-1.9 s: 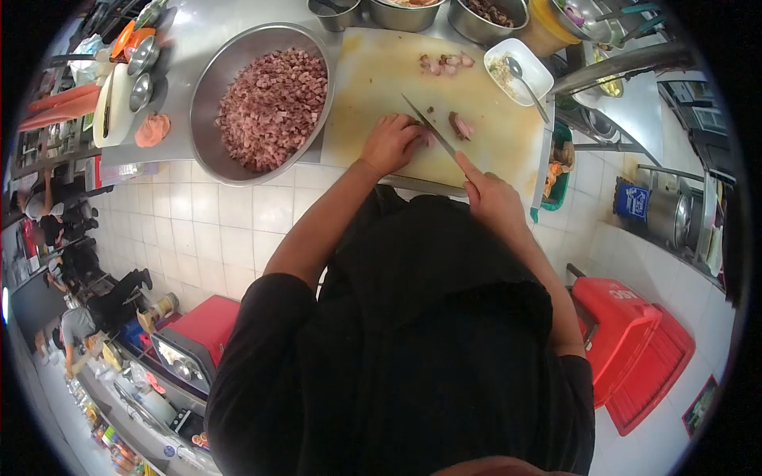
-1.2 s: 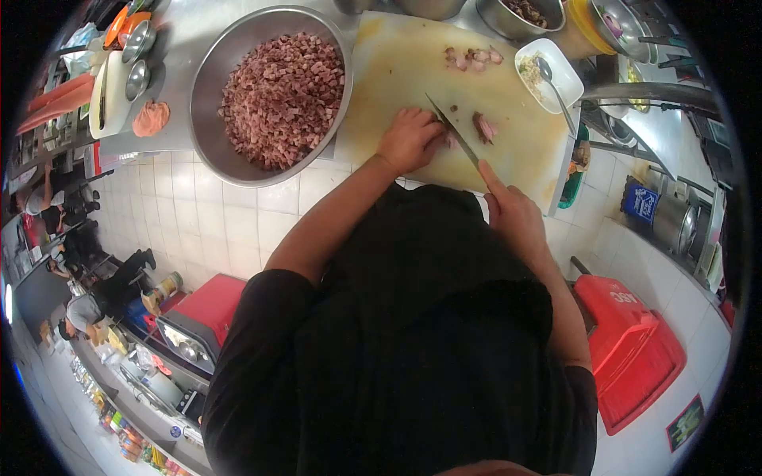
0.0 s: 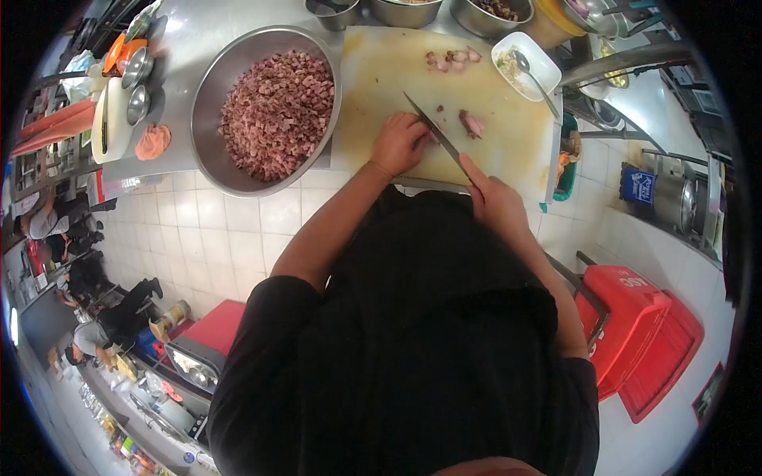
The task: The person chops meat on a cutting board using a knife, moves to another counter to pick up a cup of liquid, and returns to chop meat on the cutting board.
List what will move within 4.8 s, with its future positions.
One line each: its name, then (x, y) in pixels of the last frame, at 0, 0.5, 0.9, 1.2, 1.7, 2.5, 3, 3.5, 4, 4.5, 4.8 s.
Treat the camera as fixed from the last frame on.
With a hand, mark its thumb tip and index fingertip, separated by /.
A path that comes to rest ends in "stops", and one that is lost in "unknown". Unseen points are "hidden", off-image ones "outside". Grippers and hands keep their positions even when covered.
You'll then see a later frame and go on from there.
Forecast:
chef's knife: (441, 138) (443, 135) (464, 149) (496, 146) (521, 157) (506, 149) (509, 162) (500, 159) (494, 140) (487, 136) (492, 140)
pink meat piece: (429, 138) (429, 135) (441, 135) (472, 135) (482, 138) (478, 145) stops
dark-edged pink meat piece: (472, 124) (472, 124) (472, 124) (472, 124) (479, 127) (471, 130) (471, 140) (470, 137) hidden hidden hidden
left hand: (425, 139)/(426, 132) (423, 136)/(425, 131) (427, 136)/(438, 134) (462, 136)/(468, 129) (470, 134)/(483, 127) (479, 147)/(484, 128) (476, 149)/(479, 134) (478, 147)/(476, 135) (476, 139)/(475, 135) stops
right hand: (471, 189)/(462, 154) (467, 176)/(463, 145) (487, 196)/(485, 165) (510, 192)/(512, 160) (525, 202)/(535, 174) (516, 196)/(519, 165) (514, 207)/(521, 178) (509, 208)/(512, 178) (502, 185)/(507, 153) (497, 187)/(499, 153) (503, 186)/(503, 152)

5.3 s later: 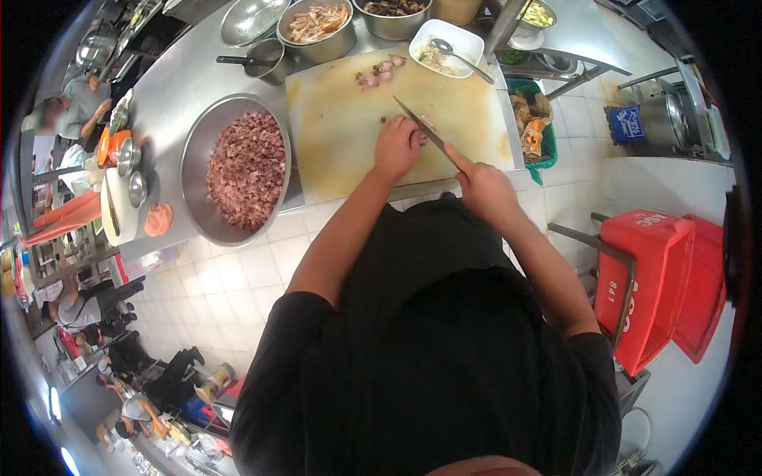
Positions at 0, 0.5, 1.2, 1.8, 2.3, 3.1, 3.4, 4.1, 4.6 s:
chef's knife: (430, 134) (426, 130) (416, 119) (421, 128) (421, 135) (418, 138) (405, 123) (413, 139) (410, 139)
pink meat piece: (421, 138) (422, 138) (413, 139) (415, 140) (418, 141) (414, 146) stops
left hand: (415, 134)/(415, 130) (416, 131)/(415, 129) (392, 127)/(391, 123) (407, 133)/(406, 128) (412, 138)/(412, 135) (409, 143)/(409, 137) (409, 142)/(408, 137) (406, 148)/(407, 143) (407, 149)/(405, 144)
right hand: (461, 178)/(448, 144) (453, 173)/(442, 139) (442, 157)/(433, 124) (451, 172)/(441, 136) (453, 179)/(440, 144) (447, 183)/(435, 147) (434, 172)/(425, 139) (442, 186)/(430, 149) (440, 189)/(429, 152)

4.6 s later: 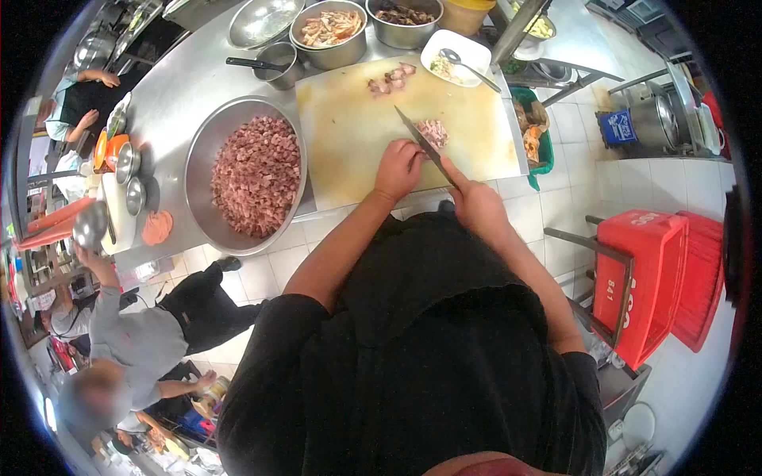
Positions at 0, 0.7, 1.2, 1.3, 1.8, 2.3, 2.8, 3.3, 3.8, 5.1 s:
chef's knife: (426, 145) (427, 134) (412, 139) (409, 133) (413, 147) (413, 144) (412, 151) (407, 146) (456, 124) (449, 160)
left hand: (421, 155)/(420, 150) (417, 160)/(418, 153) (415, 160)/(416, 155) (416, 160)/(417, 156) (412, 164)/(415, 156) (411, 162)/(412, 159) (411, 165)/(413, 160) (411, 165)/(411, 163) (409, 158)/(412, 146) (439, 142)/(434, 118)
right hand: (456, 193)/(446, 157) (455, 183)/(447, 147) (442, 186)/(431, 152) (439, 181)/(429, 147) (448, 194)/(434, 160) (442, 180)/(429, 146) (447, 192)/(431, 158) (440, 187)/(425, 156) (481, 170)/(475, 143) (448, 197)/(463, 177)

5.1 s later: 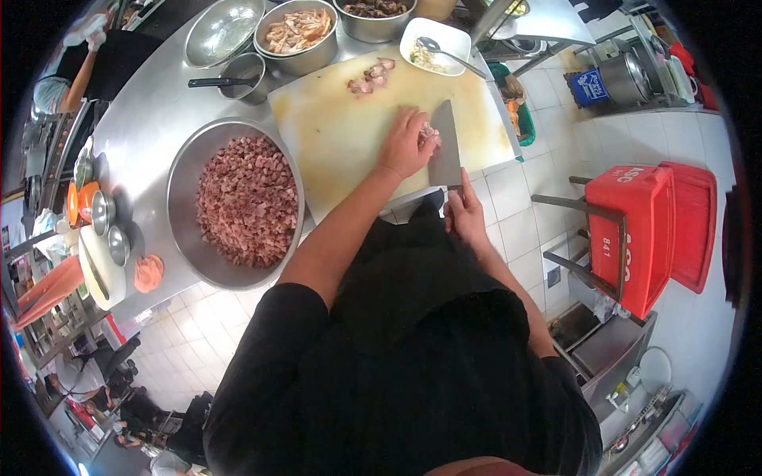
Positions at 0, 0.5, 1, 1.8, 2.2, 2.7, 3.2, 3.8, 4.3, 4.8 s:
chef's knife: (445, 155) (433, 146) (376, 145) (421, 126) (423, 127) (423, 118) (426, 120) (396, 135) (401, 148) (382, 140)
pile of diced meat: (429, 134) (425, 133) (359, 129) hidden hidden hidden hidden hidden hidden hidden
pink meat chunks: (360, 87) (360, 87) (360, 87) (360, 87) (360, 87) (363, 83) (364, 106) (366, 132) (375, 143) (376, 141)
left hand: (434, 138)/(425, 114) (438, 139)/(433, 122) (367, 121)/(360, 108) (202, 168)/(200, 168) (197, 147)/(186, 137) (367, 89)/(366, 79) (366, 112)/(371, 104) (363, 149)/(363, 133) (373, 147)/(376, 144) (373, 145)/(374, 144)
right hand: (451, 193)/(462, 169) (426, 188)/(440, 164) (396, 191)/(392, 151) (447, 160)/(440, 129) (449, 161)/(441, 128) (452, 159)/(448, 124) (451, 159)/(450, 125) (440, 167)/(421, 137) (446, 179)/(424, 150) (430, 166)/(407, 142)

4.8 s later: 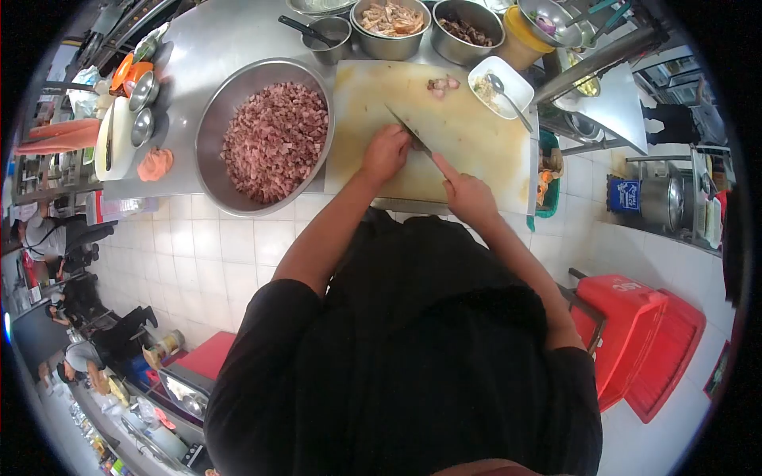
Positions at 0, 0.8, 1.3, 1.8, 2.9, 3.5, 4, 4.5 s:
chef's knife: (418, 140) (464, 148) (467, 150) (469, 151) (474, 160) (448, 133) (442, 128) (438, 123)
pink meat chunks: (437, 87) (437, 87) (439, 87) (436, 93) (425, 120) (435, 131) stops
left hand: (408, 143)/(409, 142) (412, 141)/(413, 139) (440, 90)/(438, 83) (441, 95)/(436, 86) (422, 115)/(425, 116) (430, 132)/(432, 128) stops
right hand: (448, 182)/(438, 152) (476, 194)/(481, 162) (478, 200)/(484, 167) (477, 200)/(486, 167) (483, 198)/(490, 167) (463, 177)/(460, 144) (461, 169)/(457, 138) (456, 171)/(452, 139)

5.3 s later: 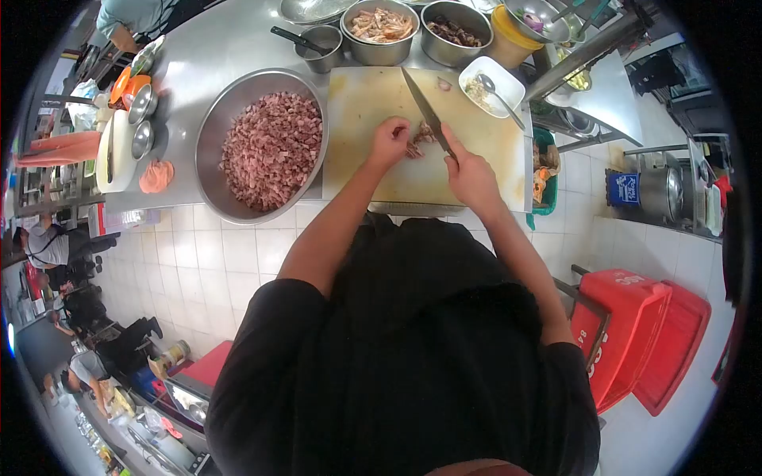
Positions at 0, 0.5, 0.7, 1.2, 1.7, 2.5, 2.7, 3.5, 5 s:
chef's knife: (430, 118) (416, 127) (429, 126) (438, 149) (471, 160) (470, 158) (436, 158) (400, 162) (384, 168)
small pink meat chunk: (444, 84) (444, 84) (444, 84) (444, 84) (438, 82) (396, 102) (370, 130) (383, 171) (376, 173)
left hand: (407, 128)/(409, 124) (385, 142)/(386, 136) (383, 143)/(382, 136) (372, 134)/(371, 125) (444, 90)/(451, 81) (416, 101)/(417, 98) (384, 127)/(385, 121) (379, 180)/(382, 172) (374, 175)/(377, 171)
right hand: (450, 161)/(445, 123) (437, 171)/(432, 136) (452, 163)/(449, 129) (459, 187)/(458, 162) (478, 200)/(483, 192) (478, 199)/(482, 187) (457, 200)/(457, 180) (434, 201)/(422, 172) (417, 200)/(402, 168)

